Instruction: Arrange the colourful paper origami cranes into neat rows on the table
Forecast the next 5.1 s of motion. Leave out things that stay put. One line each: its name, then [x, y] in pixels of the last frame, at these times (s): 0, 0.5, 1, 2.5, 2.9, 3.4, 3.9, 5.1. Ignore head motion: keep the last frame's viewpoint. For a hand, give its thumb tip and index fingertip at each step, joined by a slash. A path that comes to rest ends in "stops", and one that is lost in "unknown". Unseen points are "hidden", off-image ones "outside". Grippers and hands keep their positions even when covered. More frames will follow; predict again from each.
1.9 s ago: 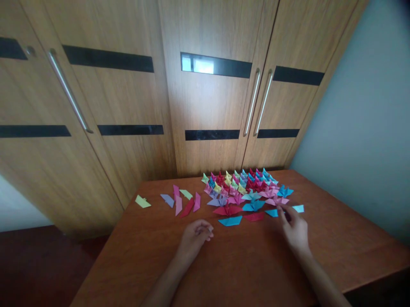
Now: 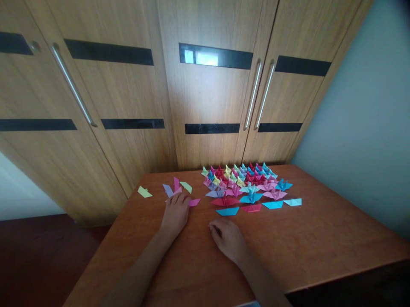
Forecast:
bright pink paper boat: [194, 202] [194, 210] [211, 218] [244, 216] stops
red paper boat: [181, 197] [181, 197] [181, 197] [181, 197] [181, 197] [181, 197] [179, 199] [215, 224]
left hand: [187, 205]/[193, 200] [188, 211]/[192, 209] [210, 221]/[210, 218] [258, 246]/[252, 226] [258, 246]/[253, 226] [222, 220]/[225, 209] [177, 204]/[176, 198] [219, 230]/[218, 232]
right hand: [214, 228]/[209, 231] [215, 228]/[209, 231] [218, 221]/[215, 219] [266, 222]/[261, 220] [265, 223]/[261, 221] [263, 224]/[259, 221] [227, 232]/[221, 233] [220, 228]/[220, 231]

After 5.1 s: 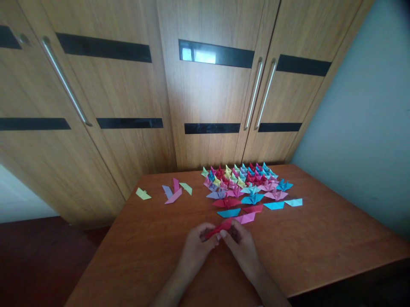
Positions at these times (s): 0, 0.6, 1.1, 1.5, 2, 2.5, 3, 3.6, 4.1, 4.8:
red paper boat: [219, 229] [240, 222] [275, 219] [267, 216] stops
light pink paper boat: [174, 197] [174, 197] [174, 197] [174, 197] [174, 197] [174, 197] [174, 196] [175, 197] [188, 203] [222, 225]
left hand: [221, 233]/[220, 235] [218, 234]/[220, 235] [217, 238]/[221, 240] [216, 242]/[222, 239] [217, 242]/[222, 240] [216, 247]/[223, 240] [175, 207]/[176, 203] [172, 201]/[173, 200] [186, 206]/[188, 205] [219, 226]/[220, 229]
right hand: [222, 231]/[222, 234] [244, 220]/[242, 220] [277, 217]/[286, 213] [270, 214]/[274, 216] [268, 213]/[271, 214] [258, 212]/[257, 213] [213, 237]/[213, 245] [215, 236]/[215, 245] [215, 232]/[214, 240] [223, 223]/[222, 230]

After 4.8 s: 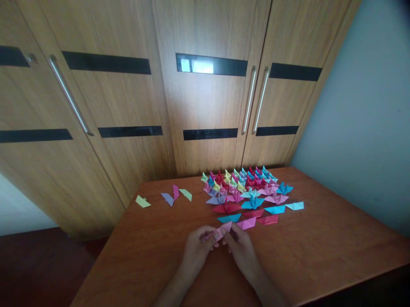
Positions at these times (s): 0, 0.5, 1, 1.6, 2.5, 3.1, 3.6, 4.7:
light pink paper boat: [222, 231] [284, 212] [290, 217] stops
yellow paper boat: [142, 202] [142, 202] [142, 202] [142, 202] [140, 201] [176, 226] [173, 233] [226, 251]
left hand: [220, 233]/[221, 235] [218, 234]/[219, 238] [219, 236]/[222, 240] [219, 236]/[221, 241] [145, 204]/[146, 200] [170, 234]/[175, 226] [171, 238]/[175, 229] [224, 251]/[224, 243]
right hand: [224, 229]/[223, 237] [290, 213]/[288, 211] [296, 214]/[298, 217] [295, 212]/[298, 214] [222, 243]/[219, 250] [222, 244]/[219, 251] [223, 244]/[219, 250] [230, 244]/[228, 256]

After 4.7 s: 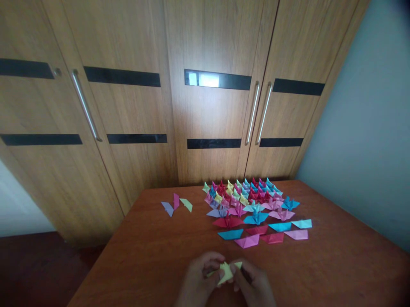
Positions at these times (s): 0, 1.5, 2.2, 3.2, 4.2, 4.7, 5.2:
yellow paper boat: [227, 272] [240, 253] stops
lavender paper boat: [168, 208] [168, 208] [170, 212] [174, 222] [263, 264] [269, 253] [267, 249]
left hand: [225, 271]/[225, 263] [231, 277]/[236, 252] [174, 215]/[172, 205] [167, 228]/[170, 230] [254, 268]/[260, 273] outside/[290, 268] outside/[289, 261]
right hand: [232, 264]/[229, 279] [255, 257]/[252, 262] [252, 260]/[250, 268] [253, 261]/[250, 265] [276, 262]/[275, 278] [284, 254]/[287, 264] [285, 254]/[287, 264]

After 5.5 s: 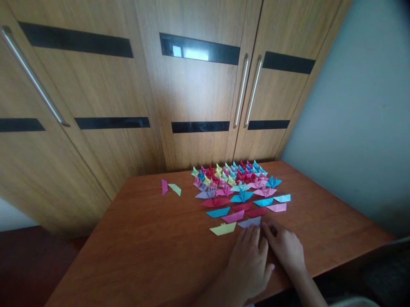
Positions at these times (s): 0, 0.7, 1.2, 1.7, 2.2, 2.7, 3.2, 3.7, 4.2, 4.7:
bright pink paper boat: [164, 187] [164, 187] [163, 186] [163, 192] [185, 222] [204, 239] [258, 217] [276, 218] [275, 218] [272, 218]
left hand: [279, 269]/[270, 235] [168, 204]/[169, 196] [168, 187]/[161, 186] [161, 195]/[163, 192] [187, 223]/[189, 220] [205, 244]/[204, 245] [204, 244]/[204, 243] [204, 242]/[205, 246] stops
right hand: [265, 225]/[266, 233] [201, 242]/[203, 254] [196, 252]/[198, 262] [196, 251]/[199, 262] [200, 242]/[198, 249] [207, 235]/[206, 242] [267, 216]/[265, 212] [280, 215]/[285, 212] [278, 215]/[280, 209] [270, 208]/[265, 205]

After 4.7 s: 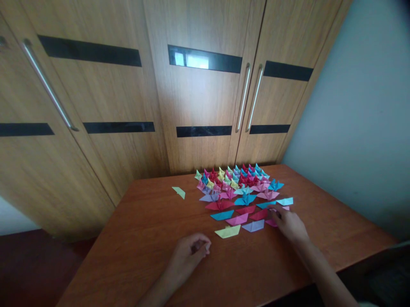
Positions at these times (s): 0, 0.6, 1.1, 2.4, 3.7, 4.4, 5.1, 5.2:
pale green paper boat: [179, 192] [179, 192] [179, 192] [177, 209] hidden [299, 217] [297, 215] [296, 215]
left hand: [210, 244]/[211, 249] [210, 244]/[211, 249] [180, 210]/[183, 202] [175, 212]/[179, 210] [211, 239]/[210, 246] stops
right hand: [273, 211]/[269, 208] [271, 212]/[266, 207] [210, 250]/[197, 247] [201, 257]/[190, 260] unknown

